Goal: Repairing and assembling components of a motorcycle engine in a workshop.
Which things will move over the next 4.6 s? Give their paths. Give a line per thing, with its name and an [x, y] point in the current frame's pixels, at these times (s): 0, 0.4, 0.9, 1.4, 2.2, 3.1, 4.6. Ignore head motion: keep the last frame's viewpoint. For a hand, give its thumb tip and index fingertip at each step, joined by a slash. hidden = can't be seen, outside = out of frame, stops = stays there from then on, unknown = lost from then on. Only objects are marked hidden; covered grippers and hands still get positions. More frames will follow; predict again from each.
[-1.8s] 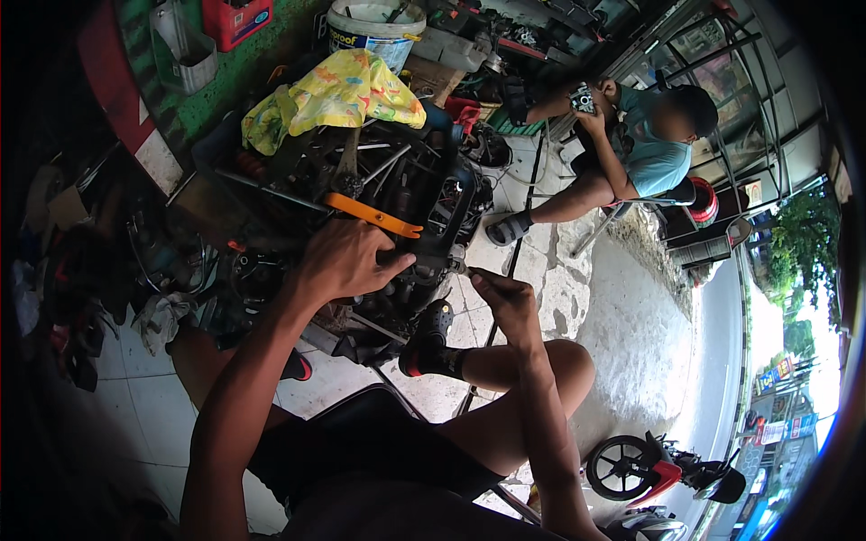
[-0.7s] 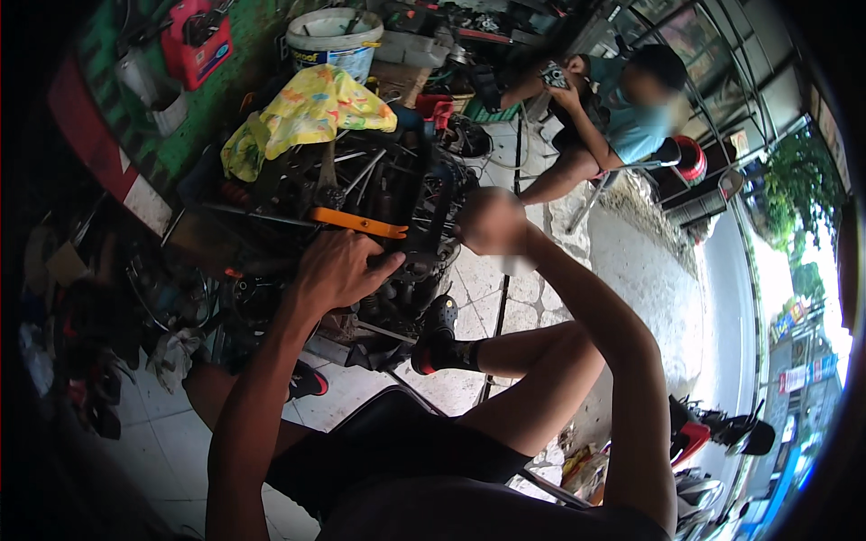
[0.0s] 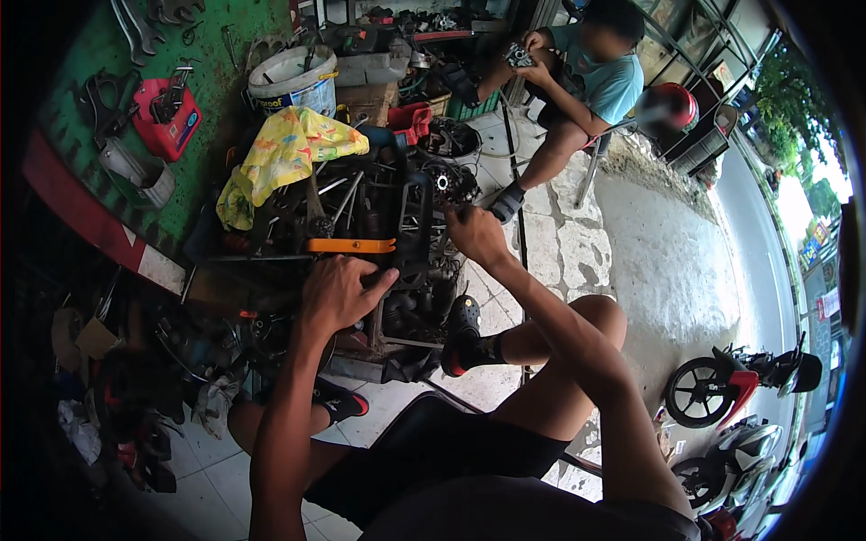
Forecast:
silver open-end wrench: [451, 214] [423, 237] [376, 279] hidden hidden hidden hidden
left hand: [398, 273]/[373, 274] [403, 277]/[376, 283] [393, 284]/[375, 285] [405, 268]/[377, 281] [408, 242]/[395, 232] [415, 236]/[411, 227] [395, 267]/[377, 269]
right hand: [447, 208]/[466, 215] [417, 212]/[435, 218] [402, 288]/[392, 269] [476, 301]/[470, 298] [411, 329]/[417, 315] [326, 363]/[323, 353] [401, 361]/[387, 353]

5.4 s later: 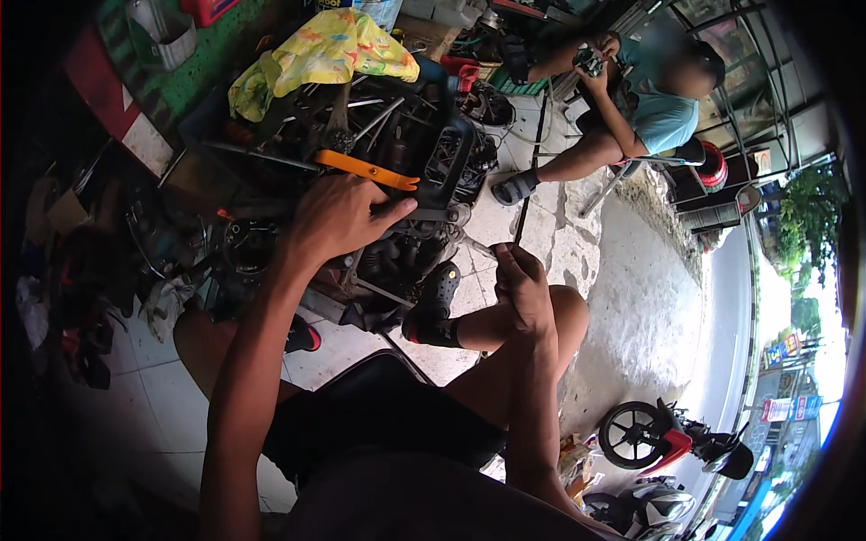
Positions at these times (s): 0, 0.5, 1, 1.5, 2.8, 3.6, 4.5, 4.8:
silver open-end wrench: [479, 248] [496, 254] [483, 256] [483, 246] [370, 152] hidden [434, 266] [446, 267]
long dark flat metal bar: [422, 214] [429, 221] [423, 227] [415, 225] [392, 221] stops
left hand: [416, 206]/[367, 223] [416, 213]/[361, 228] [418, 219]/[379, 219] [414, 205]/[366, 224] [355, 138]/[376, 173] [325, 128]/[359, 144] [340, 130]/[369, 161] [385, 161]/[375, 169]
right hand: [502, 247]/[494, 261] [517, 253]/[509, 267] [506, 258]/[495, 266] [501, 244]/[494, 257] [399, 185]/[394, 159] [378, 204]/[398, 176] [412, 300]/[421, 282] [436, 310]/[443, 289]

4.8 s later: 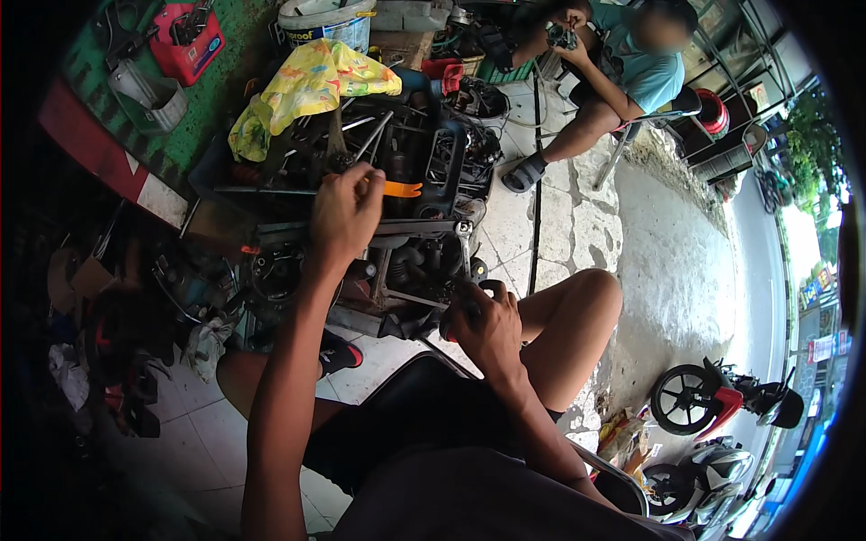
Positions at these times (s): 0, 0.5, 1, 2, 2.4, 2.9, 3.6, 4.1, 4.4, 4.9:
silver open-end wrench: [464, 262] [501, 221] [496, 201] [395, 191] [399, 232] [452, 258] [480, 227] [491, 210] [486, 215] [453, 178]
long dark flat metal bar: [406, 227] [410, 224] [411, 221] [385, 233] [375, 238] [375, 238] [403, 209] [419, 209] [417, 215] [409, 218]
left hand: [384, 174]/[378, 184] [398, 203]/[390, 201] [395, 208]/[390, 212] [394, 202]/[393, 193] [376, 185]/[385, 184] [383, 193]/[385, 192] [403, 222]/[403, 202] [400, 216]/[401, 210] [400, 217]/[398, 214] [380, 207]/[397, 211]
right hand: [462, 306]/[465, 284] [509, 245]/[525, 220] [516, 191]/[519, 209] [414, 208]/[414, 190] [412, 249]/[410, 221] [448, 311]/[446, 272] [496, 253]/[490, 239] [534, 234]/[516, 211] [532, 223]/[509, 209] [464, 146]/[450, 133]

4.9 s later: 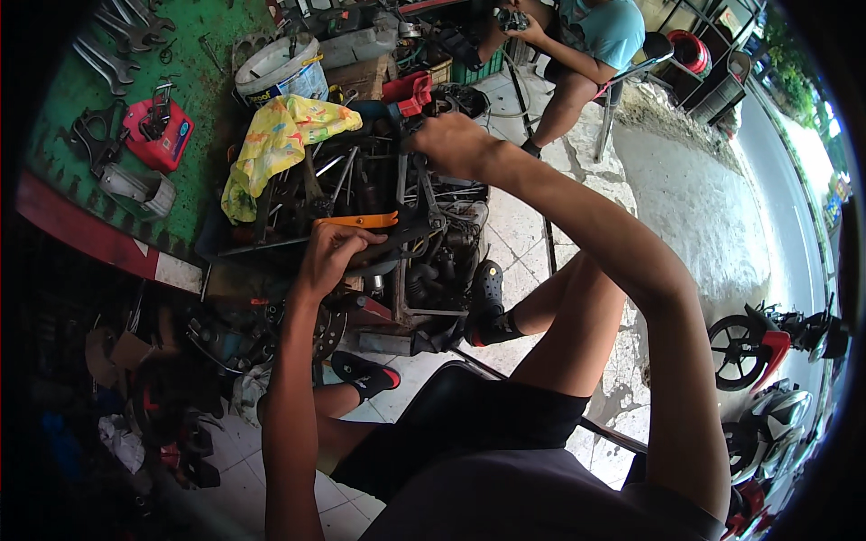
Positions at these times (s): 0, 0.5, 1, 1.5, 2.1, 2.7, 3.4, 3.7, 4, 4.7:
silver open-end wrench: [429, 193] [417, 209] [432, 230] [449, 252] [461, 268] [480, 213] [433, 215] [412, 216] [386, 217] [401, 256]
long dark flat metal bar: [388, 243] [383, 246] [378, 250] [372, 255] [372, 255] [399, 252] [368, 261] stops
left hand: [363, 239]/[382, 239] [355, 229]/[379, 236] [317, 213]/[332, 205] [329, 218]/[344, 215] [343, 213]/[353, 217] [389, 245]/[377, 251] [301, 204]/[333, 211] [301, 206]/[328, 212] [310, 204]/[337, 211] [310, 205]/[337, 211]
right hand: [431, 161]/[415, 151] [372, 175]/[368, 151] [361, 272]/[353, 239] [444, 297]/[440, 287] [460, 281]/[461, 274] [494, 201]/[516, 205] [371, 230]/[380, 215] [365, 249]/[365, 235] [393, 217]/[397, 206] [397, 282]/[387, 252]

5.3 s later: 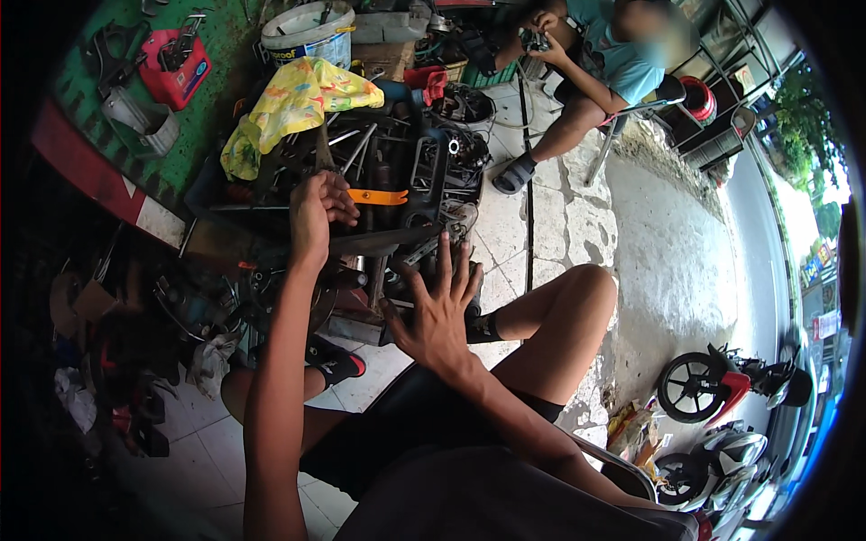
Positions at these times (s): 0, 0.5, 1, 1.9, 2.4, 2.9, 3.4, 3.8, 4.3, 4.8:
silver open-end wrench: [418, 254] [424, 252] [478, 245] [443, 195] [430, 192] [426, 204] [422, 219] [417, 234] [440, 267] [459, 262]
left hand: [320, 173]/[344, 187] [320, 173]/[343, 188] [343, 183]/[358, 198] [338, 204]/[350, 210] [343, 193]/[357, 202] [347, 189]/[360, 194] [339, 191]/[354, 190] [339, 191]/[358, 194] [341, 193]/[358, 194] [346, 194]/[361, 197]
right hand: [392, 305]/[406, 265] [405, 262]/[387, 270] [499, 254]/[499, 271] [445, 176]/[470, 181] [426, 168]/[418, 157] [372, 210]/[383, 198] [373, 232]/[391, 219] [376, 266]/[385, 245] [423, 315]/[430, 298] [462, 292]/[464, 295]

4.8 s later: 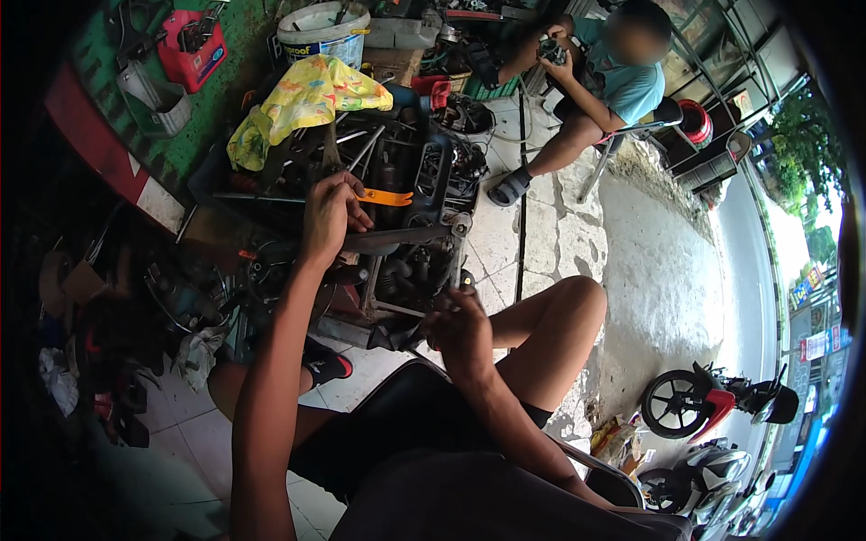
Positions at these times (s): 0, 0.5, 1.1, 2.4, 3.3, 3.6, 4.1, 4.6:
silver open-end wrench: [456, 264] [473, 204] hidden [476, 236] [527, 224] [516, 220] [506, 211] [499, 257]
left hand: [349, 190]/[364, 195] [354, 189]/[366, 199] [351, 187]/[363, 198] [356, 193]/[366, 202] [204, 506]/[212, 502] [197, 511]/[205, 512] [362, 195]/[367, 203] [367, 200]/[371, 209]
right hand: [457, 294]/[459, 296] [495, 176]/[486, 181] [394, 246]/[400, 218] [490, 224]/[499, 260] [530, 217]/[528, 240] [530, 213]/[530, 237] [511, 222]/[508, 202] [504, 251]/[502, 263]

